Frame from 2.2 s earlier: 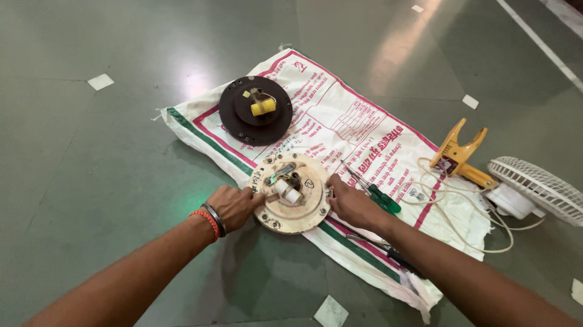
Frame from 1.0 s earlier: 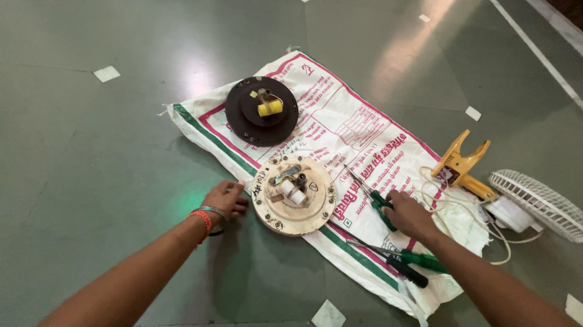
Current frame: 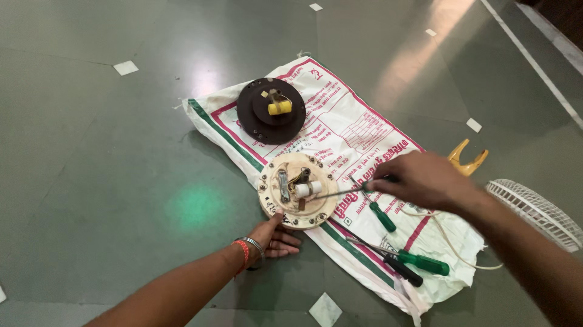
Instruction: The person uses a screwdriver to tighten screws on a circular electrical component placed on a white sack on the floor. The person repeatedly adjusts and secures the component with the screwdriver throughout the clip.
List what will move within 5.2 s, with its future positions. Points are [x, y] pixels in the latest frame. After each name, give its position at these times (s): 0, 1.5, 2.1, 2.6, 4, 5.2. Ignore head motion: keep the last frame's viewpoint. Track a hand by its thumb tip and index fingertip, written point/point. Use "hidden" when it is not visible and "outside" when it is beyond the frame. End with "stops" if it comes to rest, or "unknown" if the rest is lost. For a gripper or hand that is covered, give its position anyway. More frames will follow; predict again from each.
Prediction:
green-handled screwdriver: [360, 189] [310, 206] [301, 213] hidden [289, 199] [296, 202]
left hand: [279, 208]/[293, 229] [280, 210]/[290, 232] [276, 208]/[290, 227] [276, 208]/[290, 228] [276, 211]/[291, 227] [289, 224]/[292, 229]
right hand: [369, 188]/[374, 183] [309, 198]/[320, 188] [305, 203]/[313, 203] [317, 210]/[325, 206] [278, 178]/[279, 181] [294, 194]/[300, 179]

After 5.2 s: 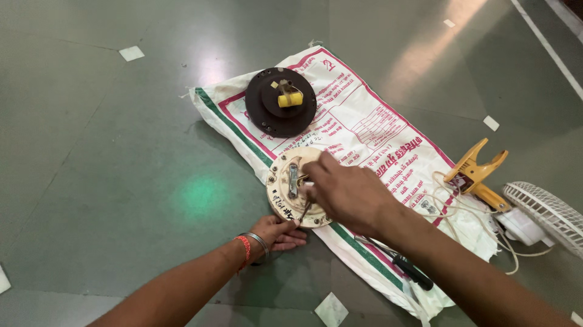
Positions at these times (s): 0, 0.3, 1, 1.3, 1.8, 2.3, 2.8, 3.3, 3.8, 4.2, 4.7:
green-handled screwdriver: [309, 202] [322, 199] [311, 196] [308, 197] [313, 196] [310, 196] [313, 195] [316, 197] [322, 197] [326, 196] [330, 197]
left hand: [296, 221]/[298, 225] [296, 222]/[299, 225] [298, 221]/[300, 225] [298, 221]/[302, 225] [298, 221]/[300, 225] [297, 221]/[300, 226] [297, 223]/[299, 226] [297, 223]/[292, 228] [290, 222]/[284, 213] [308, 215]/[307, 207] [313, 219]/[303, 215]
right hand: [306, 193]/[313, 177] [329, 181]/[335, 174] [307, 190]/[315, 170] [309, 194]/[309, 173] [310, 185]/[311, 170] [307, 188]/[314, 173] [313, 176]/[318, 156] [326, 177]/[324, 166] [319, 175]/[317, 172] [326, 175]/[336, 165] [322, 179]/[336, 167]

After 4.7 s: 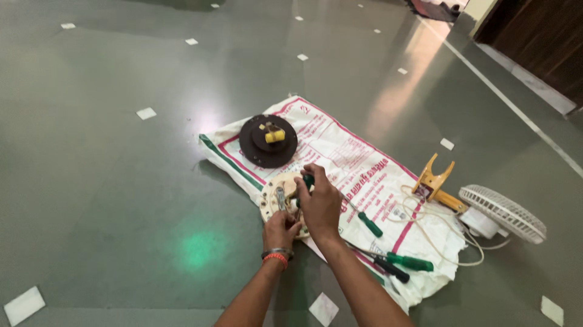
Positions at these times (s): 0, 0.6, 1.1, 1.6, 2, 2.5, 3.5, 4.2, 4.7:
green-handled screwdriver: [304, 191] [306, 191] [305, 195] [302, 198] [300, 202] [298, 199] [311, 195] [314, 202] [348, 218]
left hand: [300, 224]/[291, 222] [297, 225]/[294, 219] [302, 228]/[301, 221] [303, 228]/[299, 224] [301, 229]/[298, 229] [302, 228]/[299, 226] [305, 232]/[302, 223] [306, 231]/[297, 227] [303, 232]/[304, 225]
right hand: [297, 178]/[306, 168] [298, 179]/[300, 171] [297, 184]/[304, 176] [294, 184]/[299, 177] [295, 187]/[297, 181] [291, 184]/[294, 176] [310, 184]/[312, 175] [320, 185]/[323, 175] [344, 216]/[345, 209]

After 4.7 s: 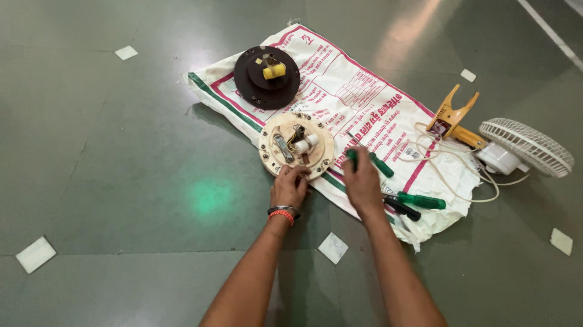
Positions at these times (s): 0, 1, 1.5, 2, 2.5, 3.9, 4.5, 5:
green-handled screwdriver: [353, 162] [353, 204] stops
right hand: [350, 160]/[350, 152] [325, 202]/[328, 188] stops

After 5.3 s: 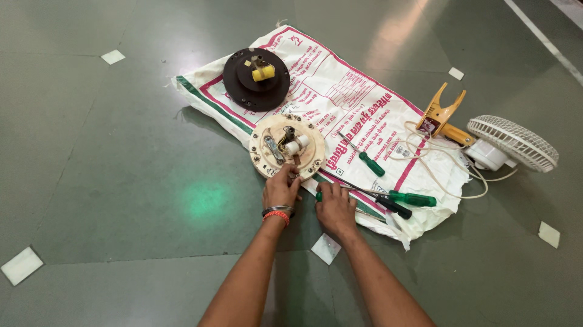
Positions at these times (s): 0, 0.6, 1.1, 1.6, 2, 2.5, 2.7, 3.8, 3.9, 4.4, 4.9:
small metal screw: [294, 176] [297, 175] [295, 176] [296, 174] [296, 175] [292, 172] [292, 172] [277, 178] [275, 182] [281, 192] [285, 193]
left hand: [301, 178]/[297, 172] [306, 176]/[293, 170] [302, 176]/[297, 171] [305, 176]/[294, 171] [302, 176]/[297, 168] [297, 172]/[294, 168] [295, 172]/[295, 168] [278, 178]/[282, 175] [275, 184]/[280, 183] [278, 193]/[282, 193] [283, 197]/[284, 192]
right hand: [318, 204]/[320, 188] [318, 204]/[320, 188] [318, 204]/[320, 189] [318, 204]/[320, 189] [318, 204]/[320, 188] [314, 203]/[326, 175] [308, 191]/[314, 170] [326, 183]/[326, 177] [326, 183]/[325, 176] [290, 182]/[290, 168] [295, 180]/[297, 173]

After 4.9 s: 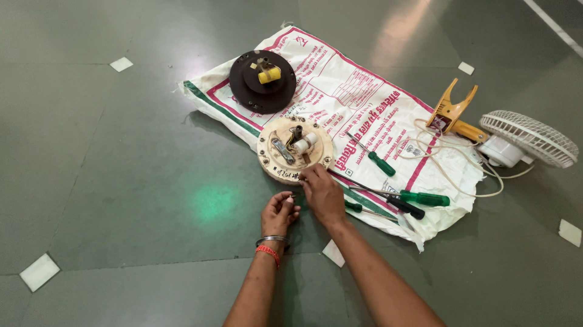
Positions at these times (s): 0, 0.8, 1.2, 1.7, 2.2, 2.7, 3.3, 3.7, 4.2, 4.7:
small metal screw: [292, 195] [294, 194] [294, 195] [294, 194] [296, 194] [297, 195] [295, 194] [295, 196] [294, 195] [312, 168]
left hand: [290, 199]/[291, 194] [291, 198]/[290, 194] [290, 198]/[290, 193] [289, 197]/[293, 194] [292, 197]/[294, 194] [293, 197]/[294, 195] [291, 198]/[294, 195] [290, 197]/[293, 194] [290, 196]/[295, 195] [291, 180]/[301, 183]
right hand: [302, 182]/[303, 175] [300, 194]/[299, 188] [299, 195]/[298, 191] [295, 198]/[295, 188] [302, 193]/[296, 185] [302, 193]/[294, 186] [300, 195]/[294, 189] [295, 200]/[293, 186] [298, 199]/[296, 191] [315, 172]/[314, 166]

